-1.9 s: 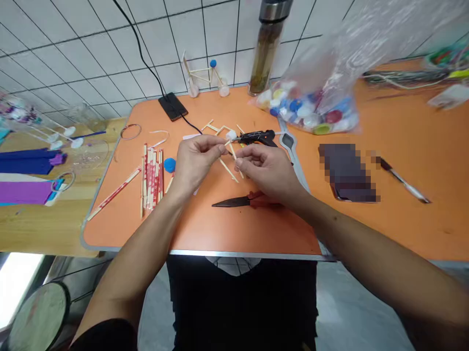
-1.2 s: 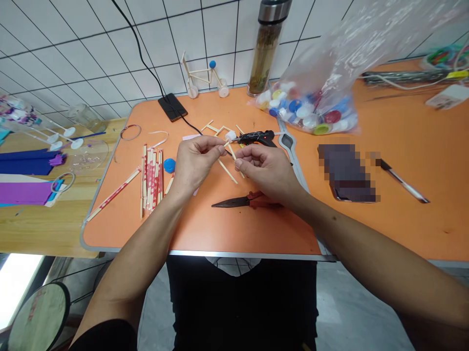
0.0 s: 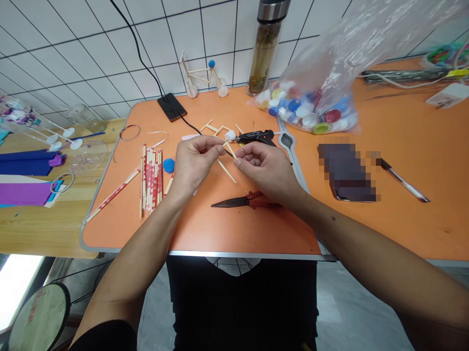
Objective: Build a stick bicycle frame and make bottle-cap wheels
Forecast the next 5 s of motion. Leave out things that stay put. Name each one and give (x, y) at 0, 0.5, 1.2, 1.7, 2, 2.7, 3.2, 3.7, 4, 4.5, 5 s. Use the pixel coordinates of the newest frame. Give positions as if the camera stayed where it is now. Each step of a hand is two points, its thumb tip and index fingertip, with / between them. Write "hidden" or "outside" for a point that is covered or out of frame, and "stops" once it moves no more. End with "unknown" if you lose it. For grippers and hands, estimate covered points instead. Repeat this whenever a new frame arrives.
left hand: (223, 147)/(227, 145) (224, 148)/(227, 146) (224, 148)/(227, 146) (223, 149)/(227, 147) (226, 150)/(227, 144) (231, 147)/(227, 146) (232, 149)/(227, 150) (235, 150)/(227, 150) stops

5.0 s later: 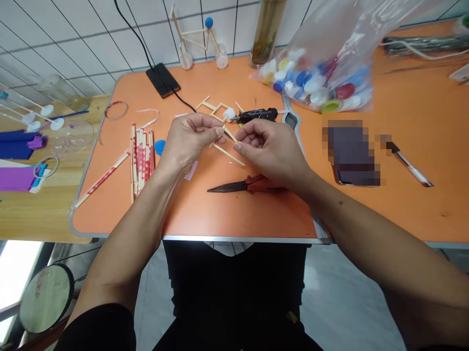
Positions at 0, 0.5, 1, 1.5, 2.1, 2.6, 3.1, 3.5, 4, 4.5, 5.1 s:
left hand: (235, 130)/(221, 130) (233, 131)/(223, 131) (228, 131)/(224, 132) (231, 130)/(224, 132) (224, 134)/(225, 132) (232, 131)/(222, 131) (232, 133)/(223, 132) (232, 133)/(224, 132) (230, 133)/(224, 132) (229, 134)/(224, 132) (232, 128)/(220, 128)
right hand: (230, 146)/(237, 145) (226, 146)/(237, 144) (227, 147)/(236, 145) (223, 148)/(236, 144) stops

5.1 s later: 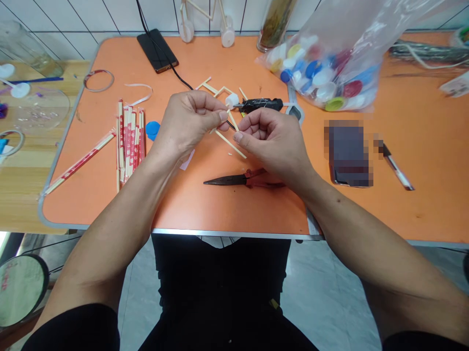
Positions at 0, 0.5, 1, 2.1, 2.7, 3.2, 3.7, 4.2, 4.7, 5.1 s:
three-stick wooden frame: (229, 127) (228, 123) (221, 120) (223, 121) (243, 98) (238, 99) (233, 107) (237, 117) stops
left hand: (238, 114)/(225, 112) (228, 104)/(223, 108) (225, 97)/(209, 100) (235, 87)/(210, 105) (227, 65)/(222, 95) (233, 75)/(224, 95) (227, 72)/(217, 101) (240, 82)/(225, 106) (238, 82)/(226, 105) (235, 85)/(227, 101)
right hand: (224, 134)/(239, 134) (249, 104)/(249, 125) (232, 138)/(236, 132) (237, 130)/(238, 142) (243, 108)/(251, 121) (240, 107)/(247, 124) (236, 112)/(245, 126) (240, 105)/(247, 123) stops

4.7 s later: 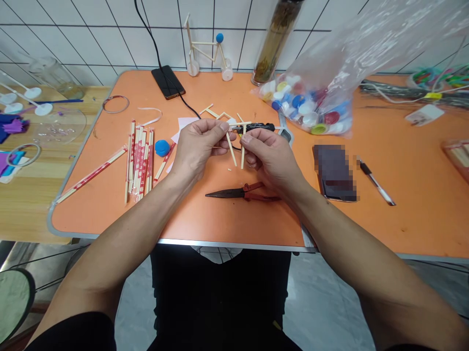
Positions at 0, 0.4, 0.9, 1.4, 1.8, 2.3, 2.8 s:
three-stick wooden frame: (237, 140) (238, 139) (242, 133) (252, 123) (252, 120) (238, 107) (210, 87)
left hand: (238, 114)/(227, 130) (235, 115)/(229, 126) (251, 128)/(239, 137) (255, 144)/(248, 154) (256, 144)/(248, 156) (247, 132)/(237, 143) (224, 112)/(217, 125)
right hand: (239, 132)/(245, 145) (240, 131)/(246, 145) (245, 127)/(248, 142) (259, 117)/(256, 135) (258, 117)/(255, 133) (269, 108)/(263, 123) (264, 145)/(271, 131)

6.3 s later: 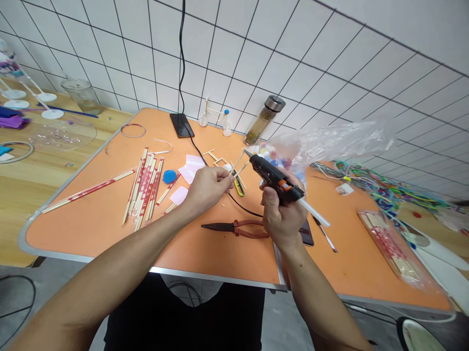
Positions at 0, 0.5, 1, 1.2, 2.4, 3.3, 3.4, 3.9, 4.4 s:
three-stick wooden frame: (243, 161) (242, 161) (242, 162) (242, 162) (241, 161) (242, 162) (241, 162) (241, 164) (234, 154)
left hand: (233, 177)/(232, 188) (234, 178)/(233, 188) (234, 177)/(233, 187) (233, 177)/(233, 187) (233, 178)/(233, 187) (234, 179)/(233, 188) (233, 179)/(233, 187) (235, 179)/(234, 188) (237, 174)/(229, 179)

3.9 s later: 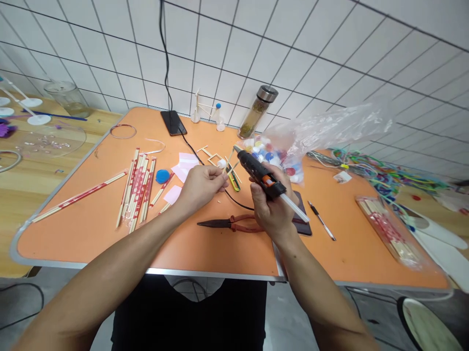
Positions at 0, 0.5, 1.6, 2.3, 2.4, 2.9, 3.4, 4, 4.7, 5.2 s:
three-stick wooden frame: (232, 159) (225, 148) (221, 144) (203, 151) (197, 152) (191, 162) (193, 164) (190, 164) (193, 165) (188, 164)
black hot glue gun: (259, 174) (265, 167) (303, 153) (274, 167) (270, 169) (272, 173) (265, 174) (267, 174) (271, 175) (266, 174)
left hand: (227, 174)/(227, 184) (228, 169)/(221, 175) (224, 167)/(216, 169) (213, 183)/(196, 188) (206, 188)/(190, 191) (214, 177)/(197, 197) (211, 178)/(198, 197) (191, 189)/(187, 196) (199, 184)/(191, 198) (191, 188)/(186, 197)
right hand: (247, 186)/(259, 162) (261, 182)/(261, 158) (314, 152)/(290, 156) (268, 173)/(257, 176) (262, 176)/(253, 177) (265, 180)/(258, 172) (257, 182)/(256, 171) (258, 182)/(259, 174) (262, 183)/(258, 175) (258, 182)/(256, 170)

